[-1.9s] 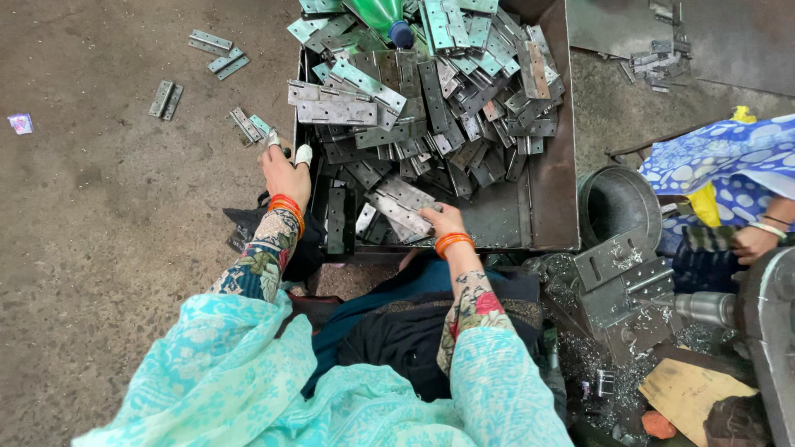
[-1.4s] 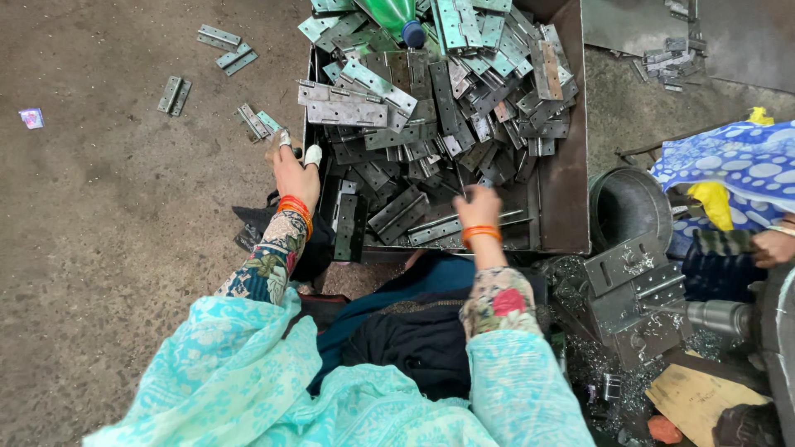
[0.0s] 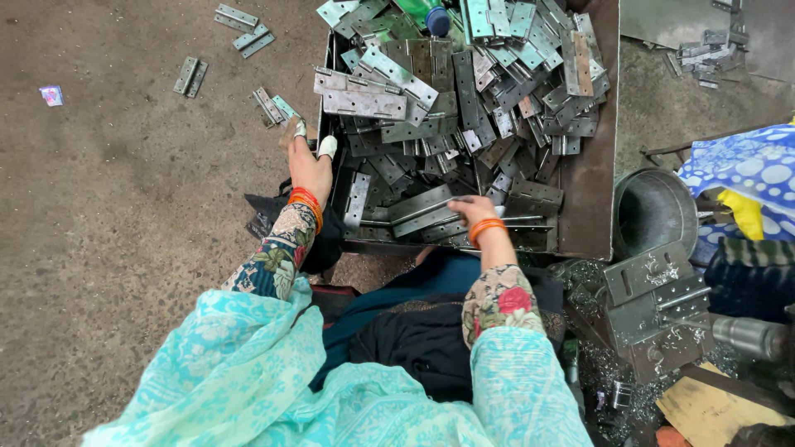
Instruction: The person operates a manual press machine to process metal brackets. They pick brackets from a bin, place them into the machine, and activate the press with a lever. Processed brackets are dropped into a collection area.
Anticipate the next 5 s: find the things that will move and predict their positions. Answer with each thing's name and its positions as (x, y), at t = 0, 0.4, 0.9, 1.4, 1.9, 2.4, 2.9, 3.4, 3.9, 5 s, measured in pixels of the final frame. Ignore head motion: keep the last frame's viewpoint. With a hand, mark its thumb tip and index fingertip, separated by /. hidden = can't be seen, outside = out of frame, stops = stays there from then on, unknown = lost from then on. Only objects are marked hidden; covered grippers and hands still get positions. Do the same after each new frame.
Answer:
steel hinge bracket: (424, 211) (443, 218) (442, 218) (442, 218) (442, 218) (445, 217) (440, 215) (443, 219) (431, 217) hidden
dark steel hinge bracket: (356, 201) (356, 201) (359, 197) (364, 215) (461, 191) (531, 197) (531, 197) (531, 197) (531, 197) hidden
right hand: (450, 202)/(452, 200) (427, 199)/(430, 190) (351, 228)/(377, 205) (352, 216)/(361, 215) (453, 195)/(463, 182) (400, 217)/(417, 203) (400, 209)/(408, 206) (477, 198)/(483, 181) (440, 217)/(446, 193) (425, 207)/(440, 194)

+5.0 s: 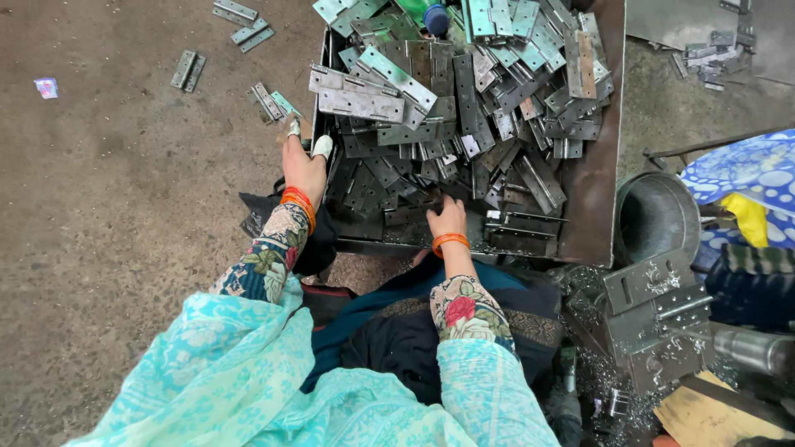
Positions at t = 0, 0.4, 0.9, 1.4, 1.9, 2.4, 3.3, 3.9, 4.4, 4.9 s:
dark press lever handle: (565, 404) (565, 404) (565, 404) (565, 404) (565, 404) (599, 390) (561, 368) (553, 365) (552, 365) (526, 363)
steel hinge bracket: (412, 215) (411, 213) (516, 209) (680, 328) (652, 324) (649, 310) (653, 307) (659, 305) (651, 311) (654, 310)
left hand: (324, 139)/(294, 126) (318, 137)/(292, 128) (324, 140)/(303, 127) (319, 102)/(299, 74) (573, 296)/(582, 268) (588, 327)/(589, 315) (593, 326)/(599, 317) (612, 317)/(619, 307) (613, 314)/(612, 306) (617, 316)/(620, 308)
right hand: (428, 208)/(444, 194) (430, 208)/(440, 208) (512, 212)/(522, 207) (681, 339)/(702, 333) (592, 347)/(600, 334) (565, 380)/(597, 372) (528, 368)/(549, 375) (525, 369)/(544, 372) (528, 367)/(552, 365) (506, 362)/(535, 360)

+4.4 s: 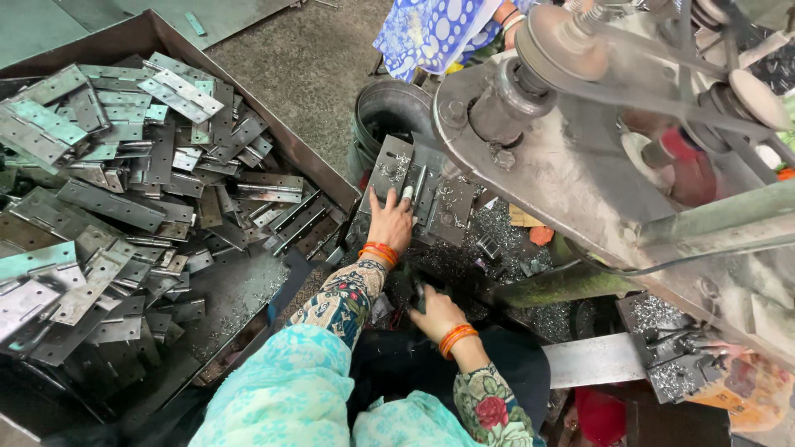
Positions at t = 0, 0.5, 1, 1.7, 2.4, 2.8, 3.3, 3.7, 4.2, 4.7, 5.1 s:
dark press lever handle: (417, 296) (411, 311) (412, 305) (409, 312) (410, 312) (416, 291) (417, 289) (418, 290) (431, 312) (431, 312) (420, 292)
steel hinge bracket: (422, 189) (422, 187) (425, 176) (426, 174) (429, 163) (419, 195) (414, 207) (415, 207) (424, 232) (421, 221) (416, 210)
left hand: (409, 219)/(406, 213) (411, 217)/(409, 209) (420, 208)/(416, 202) (418, 219)/(414, 210) (420, 200)/(414, 191) (406, 233)/(401, 224) (401, 241)/(397, 232) (402, 238)/(401, 226) (399, 231)/(393, 219) (403, 219)/(398, 195) (402, 241)/(404, 221)
right hand: (413, 313)/(427, 288) (404, 325)/(420, 296) (407, 326)/(421, 299) (402, 328)/(419, 301) (403, 330)/(420, 304) (411, 308)/(424, 281) (411, 305)/(421, 283) (409, 306)/(422, 280) (440, 261)/(451, 241) (425, 257)/(425, 239) (413, 308)/(432, 272)

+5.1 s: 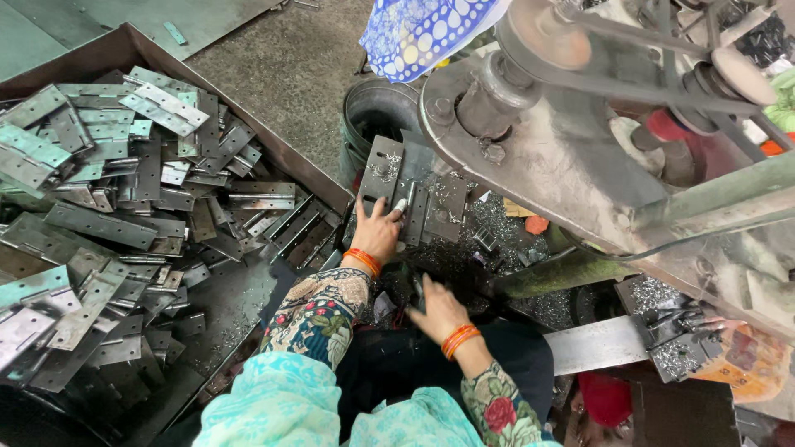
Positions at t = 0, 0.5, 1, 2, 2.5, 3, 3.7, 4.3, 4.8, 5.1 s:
dark press lever handle: (419, 293) (414, 305) (411, 296) (403, 312) (407, 318) (404, 313) (405, 325) (411, 298) stops
steel hinge bracket: (410, 211) (411, 207) (406, 195) (409, 183) (412, 185) (411, 178) (414, 171) (279, 230) hidden hidden
steel hinge bracket: hidden hidden hidden hidden hidden hidden hidden hidden (285, 205) (406, 195)
left hand: (398, 244)/(399, 223) (400, 240)/(398, 222) (396, 217)/(396, 212) (399, 222)/(396, 216) (401, 216)/(402, 209) (400, 218)/(400, 211) (406, 211)/(401, 203) (300, 240)/(290, 223) (279, 215)/(284, 196) (390, 236)/(400, 225)
right hand: (412, 310)/(429, 272) (408, 326)/(423, 294) (408, 312)/(421, 284) (396, 336)/(413, 306) (398, 332)/(413, 302) (399, 331)/(414, 301) (398, 340)/(414, 307) (409, 318)/(419, 291) stops

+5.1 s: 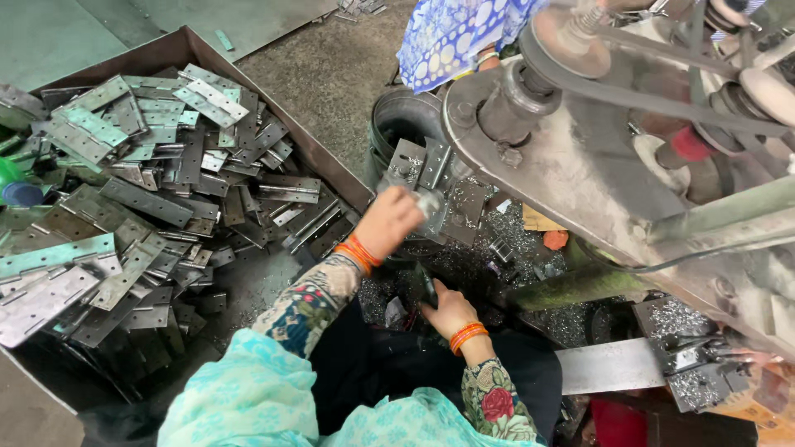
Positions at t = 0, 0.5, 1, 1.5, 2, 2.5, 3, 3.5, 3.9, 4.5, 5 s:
dark press lever handle: (425, 287) (426, 284) (422, 300) (419, 304) (415, 310) (418, 295) (422, 289) (410, 311) (417, 299) (417, 307) (418, 299)
left hand: (411, 225)/(421, 215) (410, 243)/(417, 227) (416, 227)/(423, 218) (422, 230)/(417, 221) (419, 215)/(417, 208) (422, 212)/(420, 208) (421, 213)/(423, 206) (427, 219)/(423, 208) (428, 204)/(424, 193) (426, 203)/(422, 191) (423, 205)/(419, 197)
right hand: (420, 306)/(435, 279) (418, 300)/(431, 279) (417, 316)/(431, 288) (412, 325)/(429, 297) (408, 325)/(427, 297) (416, 315)/(428, 296) (417, 305)/(430, 285) (406, 331)/(422, 302) (415, 320)/(429, 292) (413, 324)/(428, 295) (414, 317)/(427, 291)

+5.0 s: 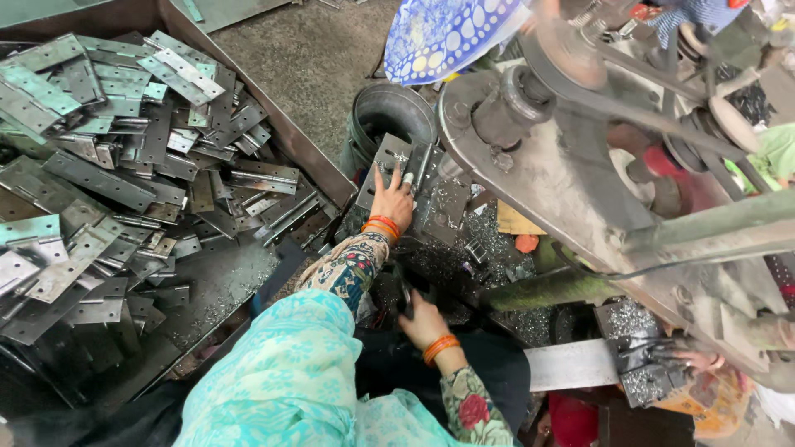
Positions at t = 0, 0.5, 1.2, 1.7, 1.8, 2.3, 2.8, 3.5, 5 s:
dark press lever handle: (404, 298) (410, 284) (424, 310) (424, 310) (424, 310) (398, 299) (394, 305) (392, 315) (405, 293)
steel hinge bracket: (421, 170) (409, 205) (438, 219) (413, 204) (412, 202) (417, 194) (416, 183) (418, 175) (289, 213)
left hand: (411, 204)/(407, 195) (393, 237)/(394, 221) (415, 207)/(413, 197) (406, 234)/(400, 214) (402, 239)/(396, 217) (401, 228)/(400, 217) (400, 215)/(398, 208) (406, 211)/(404, 207) (290, 229)/(289, 216)
right hand: (398, 316)/(412, 290) (402, 299)/(412, 278) (454, 235)/(463, 224) (408, 247)/(413, 219) (406, 257)/(419, 226) (387, 325)/(409, 287) (385, 323)/(404, 296) (382, 332)/(403, 302) (404, 311)/(415, 284)

